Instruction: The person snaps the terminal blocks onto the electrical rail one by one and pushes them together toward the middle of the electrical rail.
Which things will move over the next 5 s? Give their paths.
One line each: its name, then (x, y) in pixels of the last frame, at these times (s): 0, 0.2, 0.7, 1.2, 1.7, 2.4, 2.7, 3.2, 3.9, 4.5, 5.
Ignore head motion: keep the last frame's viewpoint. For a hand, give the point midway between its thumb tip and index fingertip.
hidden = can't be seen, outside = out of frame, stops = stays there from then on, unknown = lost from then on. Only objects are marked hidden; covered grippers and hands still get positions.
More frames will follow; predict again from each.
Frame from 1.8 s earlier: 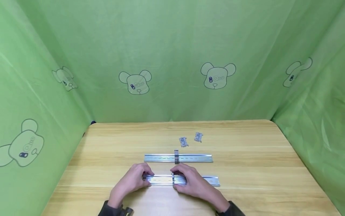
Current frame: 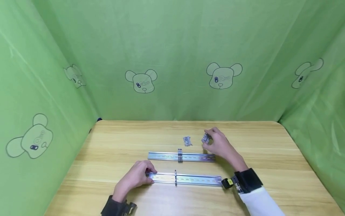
gray terminal block: (206, 139) (207, 143) (216, 154) (219, 170) (223, 179) (222, 179) (221, 180) (205, 179) (185, 178) (181, 178) (180, 177)
right hand: (212, 137) (214, 142) (224, 154) (226, 169) (231, 178) (230, 179) (228, 179) (214, 178) (193, 176) (188, 176) (192, 170)

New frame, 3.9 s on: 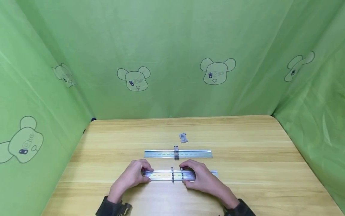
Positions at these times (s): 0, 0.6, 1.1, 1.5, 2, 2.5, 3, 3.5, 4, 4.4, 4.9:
gray terminal block: (183, 138) (183, 138) (183, 138) (183, 138) (182, 137) (197, 140) (214, 162) (220, 173) (219, 174) (218, 174) (203, 174)
right hand: (190, 173) (185, 173) (188, 167) (193, 138) (190, 136) (203, 139) (221, 160) (227, 172) (226, 174) (225, 173) (210, 173)

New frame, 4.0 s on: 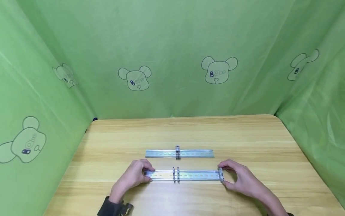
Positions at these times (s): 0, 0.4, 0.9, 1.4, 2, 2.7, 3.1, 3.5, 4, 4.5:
gray terminal block: (221, 174) (220, 174) (204, 175) (191, 174) (182, 174) (177, 174) (176, 174) (181, 174) stops
right hand: (228, 174) (227, 173) (211, 174) (198, 173) (189, 173) (184, 173) (179, 173) (183, 173) (190, 172) (217, 172)

